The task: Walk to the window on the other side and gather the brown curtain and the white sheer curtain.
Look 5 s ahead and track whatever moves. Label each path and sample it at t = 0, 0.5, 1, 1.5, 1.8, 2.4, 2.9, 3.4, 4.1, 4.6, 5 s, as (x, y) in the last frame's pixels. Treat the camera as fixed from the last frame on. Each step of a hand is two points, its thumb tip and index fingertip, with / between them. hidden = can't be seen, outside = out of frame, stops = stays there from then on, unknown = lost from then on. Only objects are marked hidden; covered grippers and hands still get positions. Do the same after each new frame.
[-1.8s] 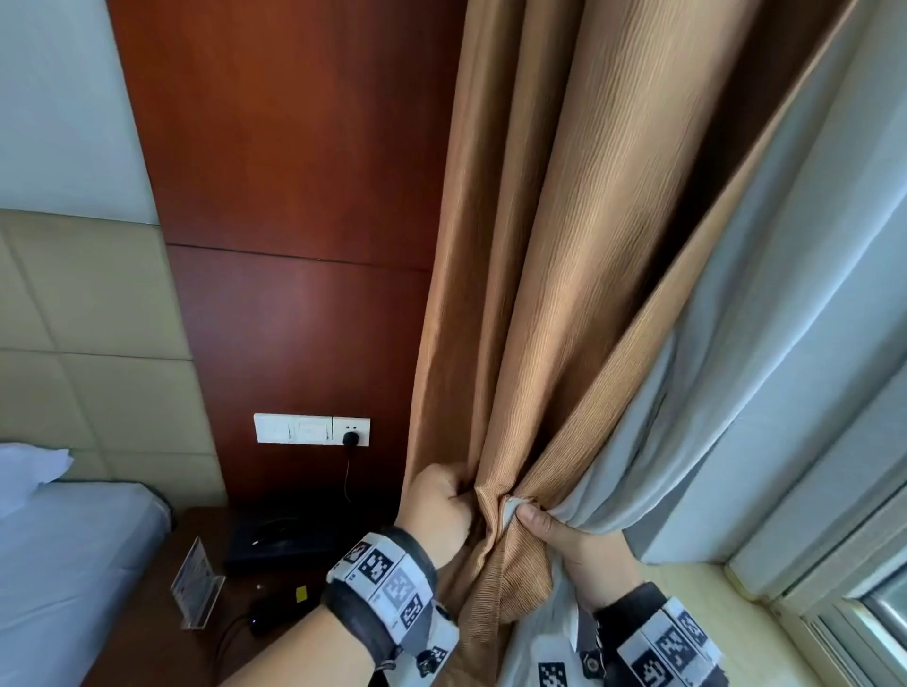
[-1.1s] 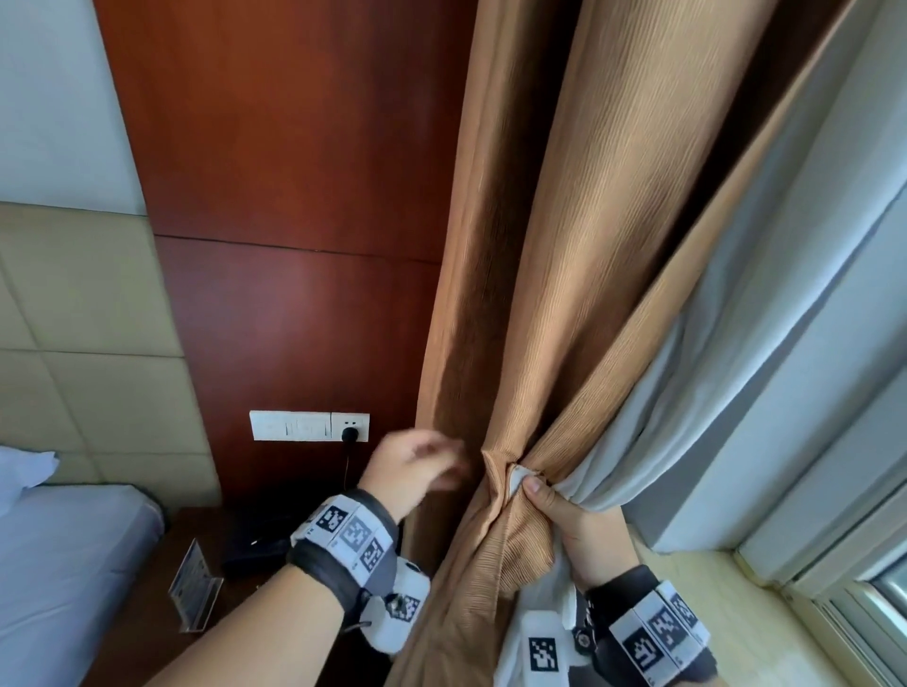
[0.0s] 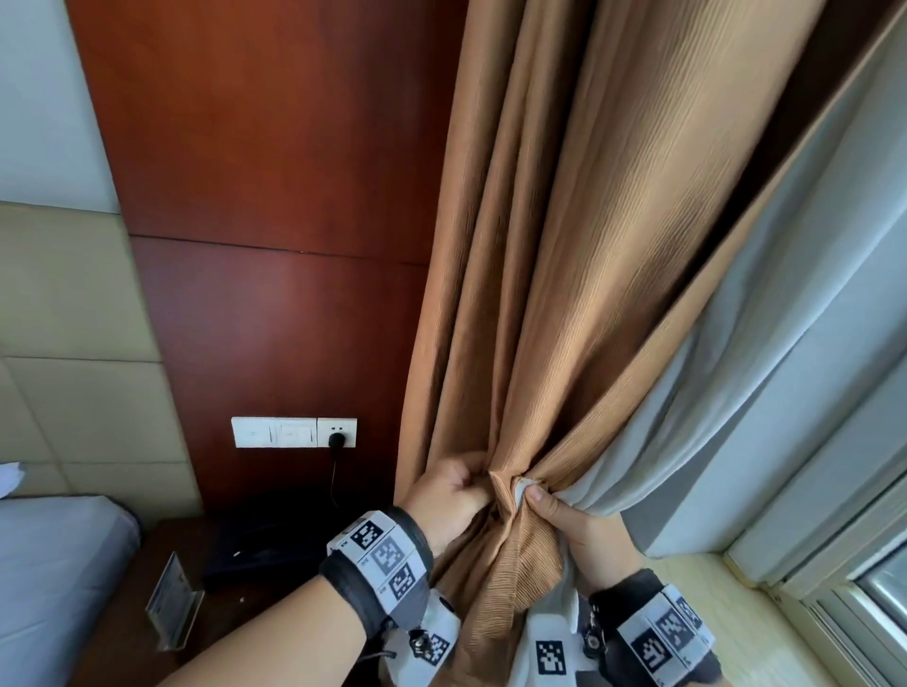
brown curtain: (574, 269) (590, 274) (575, 276) (576, 276) (580, 280) (591, 272) (601, 267) (634, 275) (609, 259) (621, 275) (640, 271)
white sheer curtain: (744, 305) (776, 320) (755, 318) (759, 312) (774, 320) (749, 315) (763, 315) (795, 359) (762, 331) (795, 370) (806, 342)
brown fabric tieback: (529, 562) (542, 567) (538, 565) (544, 563) (549, 566) (530, 552) (545, 566) (579, 585) (567, 550) (587, 578) (586, 565)
left hand: (510, 481)/(521, 479) (472, 424)/(467, 425) (512, 481)/(532, 472) (511, 487)/(519, 498) (419, 402)/(383, 379) (500, 467)/(524, 465) (488, 473)/(491, 472) (456, 389)/(442, 383) (538, 476)/(547, 451) (440, 371)/(396, 350) (503, 413)/(506, 405)
right hand: (531, 494)/(530, 456) (549, 505)/(557, 458) (530, 493)/(539, 461) (541, 499)/(544, 454) (552, 504)/(554, 460) (520, 487)/(534, 461) (544, 502)/(545, 454) (567, 518)/(568, 475) (561, 498)/(548, 454) (570, 524)/(566, 482) (579, 503)/(572, 462)

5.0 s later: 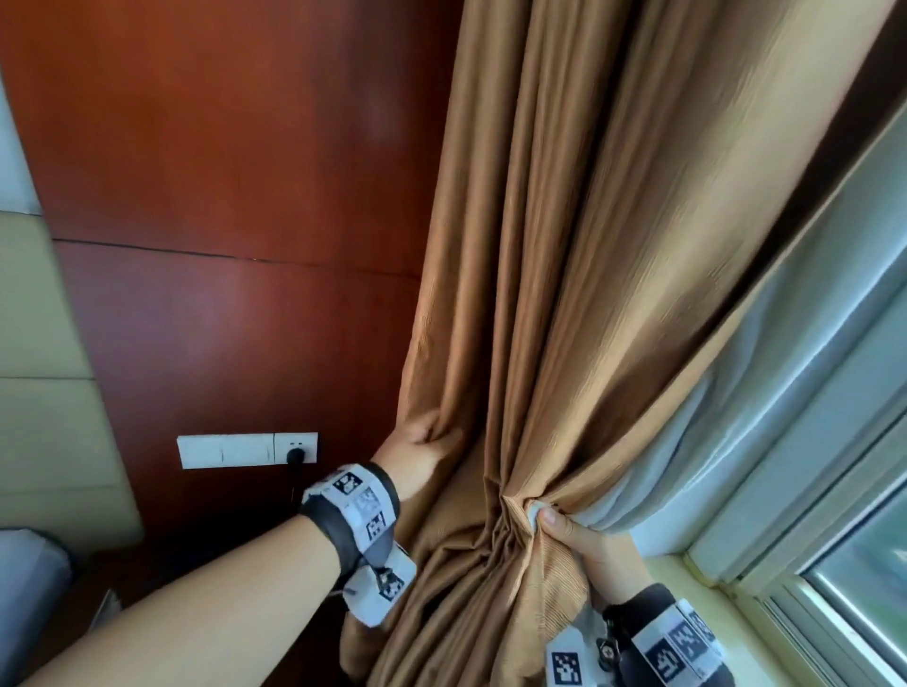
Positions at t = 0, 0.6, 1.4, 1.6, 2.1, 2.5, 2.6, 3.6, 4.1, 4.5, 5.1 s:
brown curtain: (602, 283) (561, 286) (598, 296) (613, 290) (584, 287) (614, 296) (618, 294) (584, 286) (534, 280) (530, 272) (560, 262)
white sheer curtain: (758, 354) (718, 327) (780, 391) (796, 377) (728, 325) (754, 374) (760, 380) (723, 330) (697, 318) (666, 290) (695, 286)
brown fabric tieback: (556, 584) (525, 567) (571, 623) (573, 611) (525, 570) (556, 590) (566, 600) (508, 587) (472, 558) (480, 549) (507, 538)
left hand: (470, 427)/(472, 418) (492, 465)/(503, 474) (435, 393)/(388, 371) (448, 409)/(442, 411) (496, 474)/(504, 463) (482, 468)/(478, 475) (473, 430)/(473, 428) (551, 516)/(554, 477) (509, 502)/(510, 472) (516, 493)/(472, 424) (534, 483)/(513, 442)
right hand: (548, 521)/(540, 475) (514, 505)/(519, 456) (581, 560)/(552, 495) (565, 548)/(553, 495) (514, 502)/(521, 463) (541, 520)/(529, 479) (551, 529)/(535, 489) (518, 480)/(508, 474) (532, 516)/(565, 459) (484, 491)/(503, 451) (516, 474)/(509, 440)

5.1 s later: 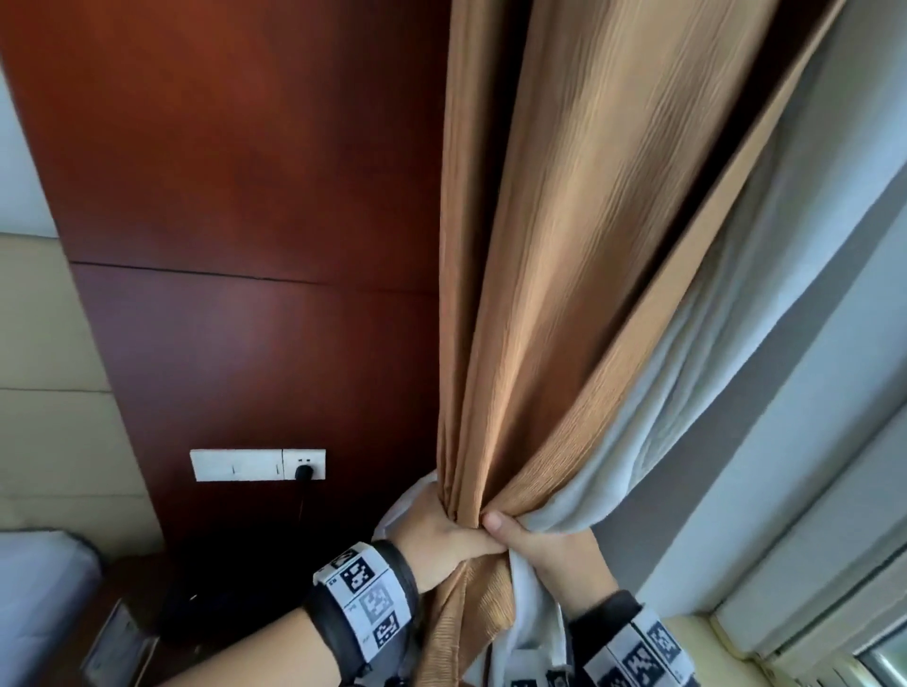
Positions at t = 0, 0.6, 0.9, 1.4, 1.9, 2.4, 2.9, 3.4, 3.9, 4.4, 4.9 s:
brown curtain: (553, 283) (552, 287) (550, 278) (557, 289) (546, 290) (549, 293) (553, 305) (538, 336) (543, 357) (514, 340) (525, 342)
white sheer curtain: (709, 312) (703, 314) (697, 305) (701, 316) (692, 309) (700, 319) (694, 324) (673, 358) (672, 380) (637, 361) (670, 364)
brown fabric tieback: (482, 598) (476, 597) (472, 584) (478, 592) (471, 588) (482, 590) (492, 584) (485, 585) (495, 594) (475, 567) (486, 612)
left hand: (516, 534)/(500, 482) (523, 539)/(492, 456) (508, 526)/(500, 488) (516, 533)/(471, 439) (507, 526)/(504, 479) (523, 530)/(510, 463) (523, 521)/(522, 473) (523, 526)/(518, 471) (530, 533)/(518, 485) (448, 510)/(445, 484) (528, 516)/(531, 484)
right hand: (488, 527)/(497, 479) (499, 545)/(474, 505) (484, 525)/(491, 473) (498, 534)/(480, 492) (485, 521)/(488, 473) (503, 521)/(484, 488) (509, 513)/(492, 481) (506, 517)/(497, 483) (511, 515)/(508, 485) (490, 499)/(491, 462) (481, 528)/(474, 487)

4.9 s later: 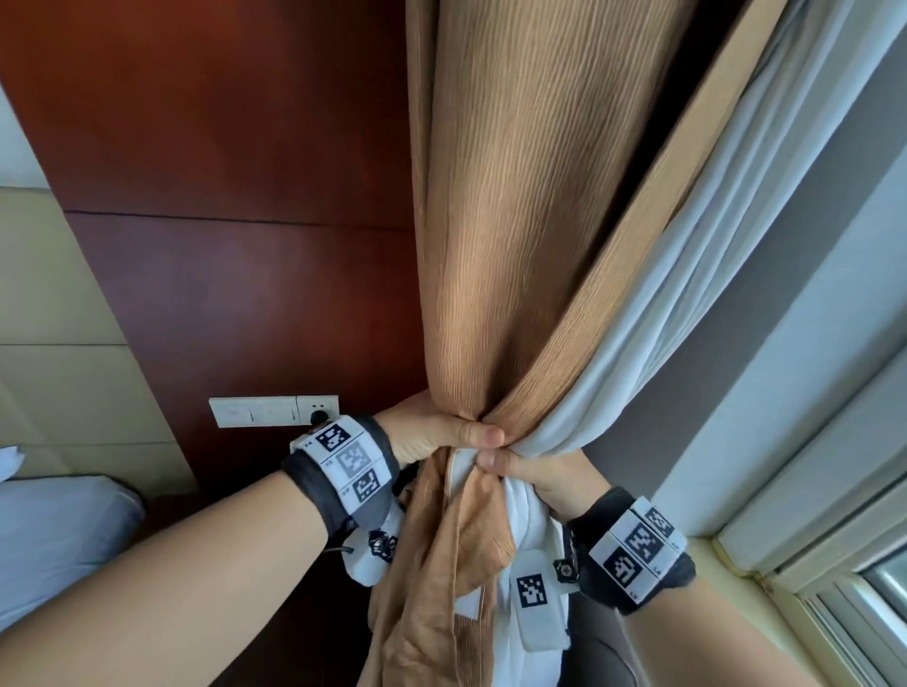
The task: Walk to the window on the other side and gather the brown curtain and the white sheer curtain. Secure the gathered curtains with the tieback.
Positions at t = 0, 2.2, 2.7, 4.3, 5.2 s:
brown curtain: (517, 262) (543, 276) (529, 254) (489, 228) (530, 233)
white sheer curtain: (673, 276) (701, 285) (682, 246) (678, 211) (703, 230)
brown fabric tieback: (479, 527) (464, 549) (457, 499) hidden hidden
left hand: (518, 434)/(526, 409) (511, 454)/(534, 452) (494, 433)/(511, 431) (437, 459)/(472, 447) unknown
right hand: (475, 450)/(469, 414) (552, 420)/(581, 412) (323, 572)/(398, 527) unknown

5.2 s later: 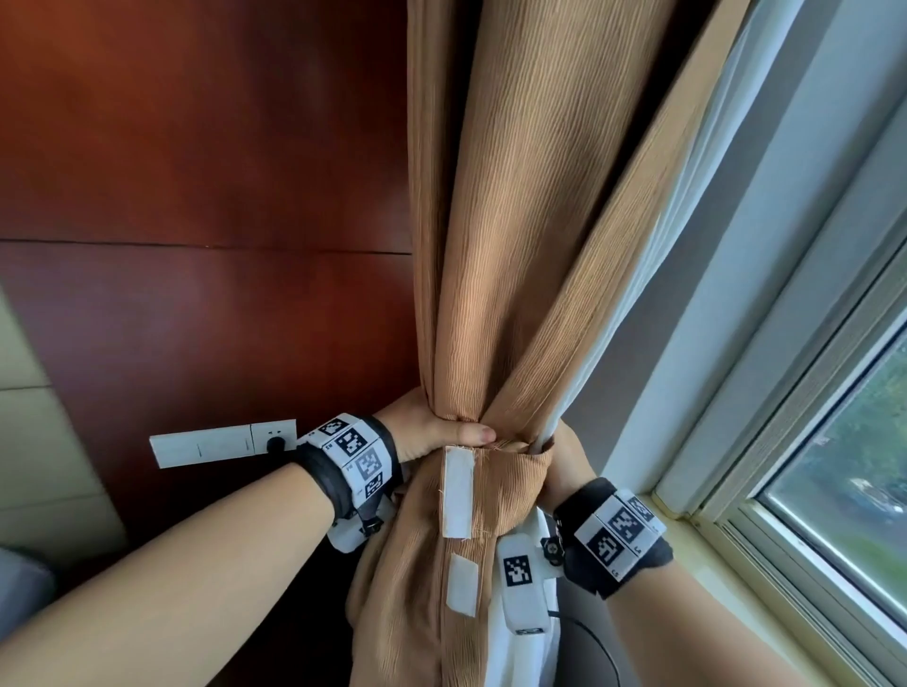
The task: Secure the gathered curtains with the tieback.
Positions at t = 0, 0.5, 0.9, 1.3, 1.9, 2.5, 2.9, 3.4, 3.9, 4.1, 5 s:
brown curtain: (509, 248) (523, 250) (500, 236) (490, 233) (503, 238) (507, 237) (493, 231) (489, 232) stops
white sheer curtain: (635, 242) (643, 248) (625, 236) (616, 230) (629, 236) (628, 237) (604, 232) stops
brown fabric tieback: hidden (494, 477) (478, 472) (472, 466) (480, 467) (481, 462) (465, 429) (466, 432) (464, 435) (460, 444) (468, 446)

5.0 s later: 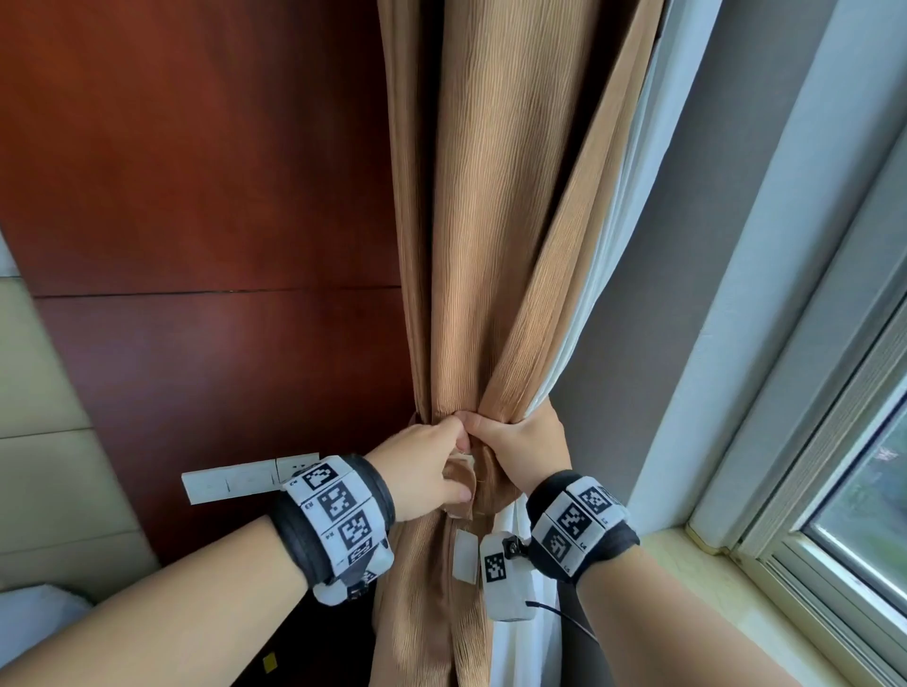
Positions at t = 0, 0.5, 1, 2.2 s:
brown curtain: (489, 262) (477, 261) (487, 257) (491, 231)
white sheer curtain: (602, 262) (584, 262) (585, 258) (600, 239)
brown fabric tieback: (482, 482) (474, 456) stops
left hand: (472, 488)/(468, 448) (458, 467)/(439, 424) (474, 415)/(430, 343) (477, 394)/(450, 346)
right hand: (458, 414)/(502, 385) (566, 378)/(535, 375) (527, 351)/(511, 357) (496, 379)/(520, 358)

